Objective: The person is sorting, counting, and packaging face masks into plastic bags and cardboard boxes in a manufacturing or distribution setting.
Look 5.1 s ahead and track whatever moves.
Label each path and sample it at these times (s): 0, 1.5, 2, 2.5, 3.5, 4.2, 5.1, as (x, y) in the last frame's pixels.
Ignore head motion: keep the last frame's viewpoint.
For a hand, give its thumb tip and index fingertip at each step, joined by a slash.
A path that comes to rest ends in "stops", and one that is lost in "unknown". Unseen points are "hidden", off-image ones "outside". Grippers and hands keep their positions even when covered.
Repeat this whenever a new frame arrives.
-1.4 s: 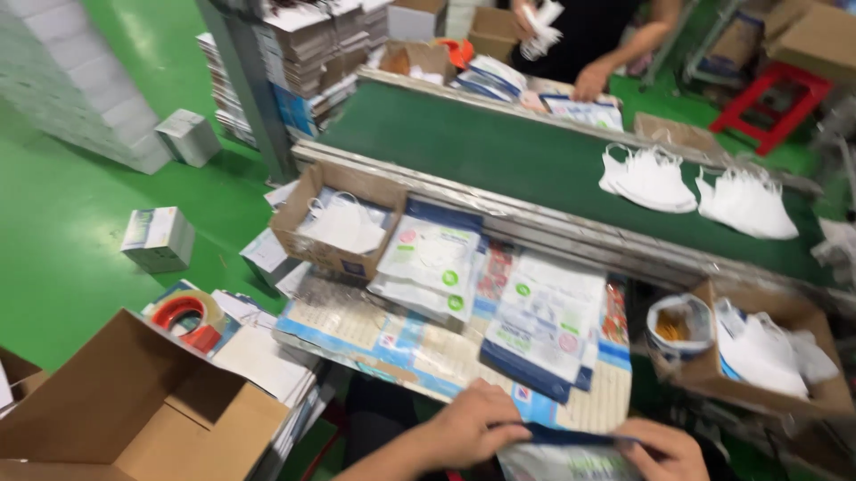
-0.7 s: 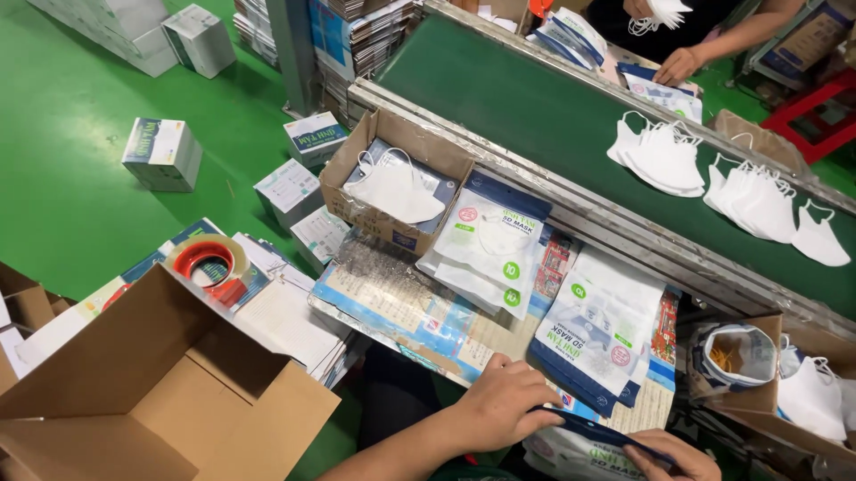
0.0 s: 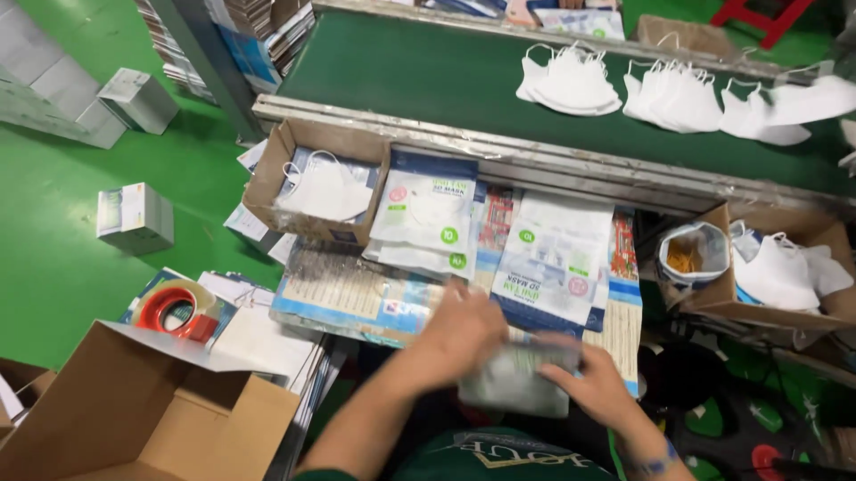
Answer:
white and navy mask pouch: (519, 377) (422, 203) stops
bunch of white face masks: (571, 81) (538, 233) (457, 315) (468, 320) (528, 409) (498, 349) hidden
white and navy mask pouch: (551, 265) (551, 265) (551, 265) (551, 265) (551, 276) (570, 313) (554, 436)
left hand: (498, 331)/(495, 327) (518, 248)/(493, 232) (442, 332)/(436, 296) (449, 331)/(440, 290) (516, 406)/(514, 386) (508, 332)/(511, 313) (531, 450)/(536, 442)
right hand: (548, 359)/(540, 341) (564, 246)/(554, 239) (469, 328)/(467, 307) (466, 323)/(465, 305) (542, 317)/(541, 300) (526, 335)/(522, 310) (541, 426)/(528, 400)

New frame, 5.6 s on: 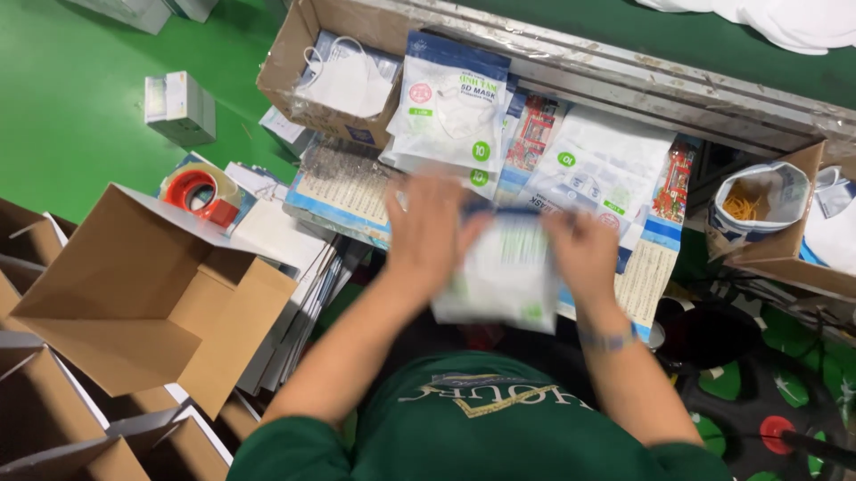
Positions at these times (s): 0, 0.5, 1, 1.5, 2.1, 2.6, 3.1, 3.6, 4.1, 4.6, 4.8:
stack of filled mask pouches: (448, 118) (462, 122) (483, 134) (469, 191) (380, 275) (89, 303) (223, 297) (191, 308) stops
white and navy mask pouch: (500, 267) (464, 109) (480, 156) (468, 212) (380, 289) hidden hidden hidden hidden hidden hidden
bunch of white face masks: (697, 26) (697, 26) (697, 26) (697, 26) (697, 26) (697, 26) (697, 26) (697, 26) (697, 26) outside outside
left hand: (484, 225)/(471, 194) (456, 134)/(417, 104) (452, 172)/(383, 95) (446, 230)/(407, 161) (371, 305)/(359, 246) outside/(14, 259) (221, 280)/(212, 274) (240, 244)/(199, 237) outside outside outside
right hand: (540, 211)/(537, 213) (485, 100)/(495, 106) (497, 176)/(516, 140) (477, 231)/(477, 182) (427, 346)/(418, 239) (495, 300)/(464, 266) (521, 347)/(508, 348) (522, 360)/(516, 355) (610, 106)/(612, 84) (543, 38)/(577, 1) outside

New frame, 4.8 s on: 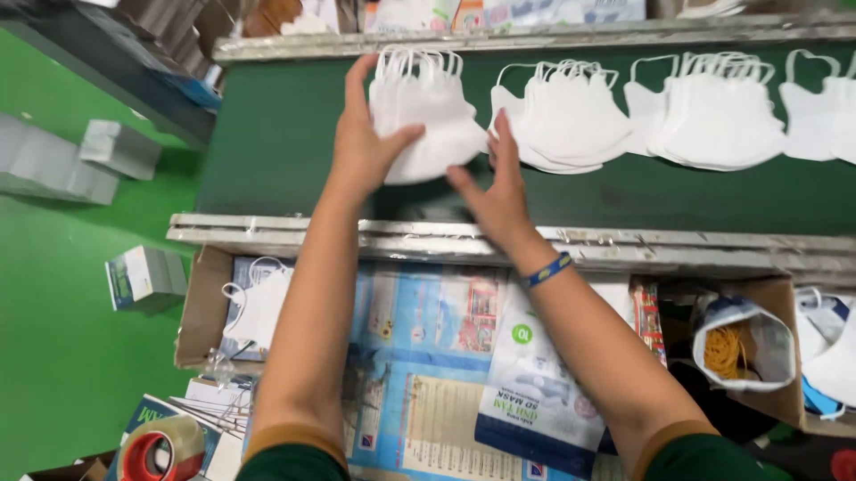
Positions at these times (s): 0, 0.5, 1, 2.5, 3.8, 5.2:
bunch of white face masks: (425, 120) outside outside outside outside hidden
white and navy mask pouch: (546, 381) (546, 381) (546, 381) (529, 360) (525, 434) outside
left hand: (427, 146)/(381, 72) (425, 388)/(385, 326) (431, 407)/(418, 373) (512, 466)/(516, 433) (470, 408)/(471, 396) outside
right hand: (456, 177)/(486, 126) (442, 400)/(428, 351) (436, 397)/(435, 377) (518, 393)/(522, 380) (474, 451)/(470, 410) unknown

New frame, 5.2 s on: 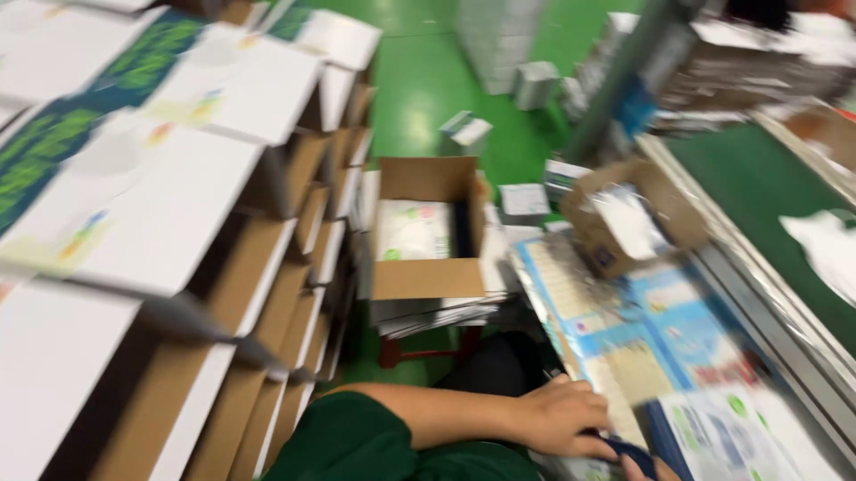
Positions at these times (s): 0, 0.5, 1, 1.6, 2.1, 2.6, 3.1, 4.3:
white and navy mask pouch: (602, 462) (629, 433) (669, 315) stops
bunch of white face masks: (827, 254) (827, 254) (827, 254) (810, 289) (627, 391) (617, 399) (638, 412) (613, 479)
white and navy mask pouch: (722, 438) (722, 438) (722, 438) (722, 438) (722, 438) (722, 438) (722, 438) (759, 447)
left hand: (608, 462)/(612, 434) (654, 390)/(660, 390) (808, 256)/(784, 211) (797, 295)/(800, 259) (603, 376)/(637, 352) (603, 380)/(618, 371) (594, 401)/(614, 380) (620, 475)/(629, 471)

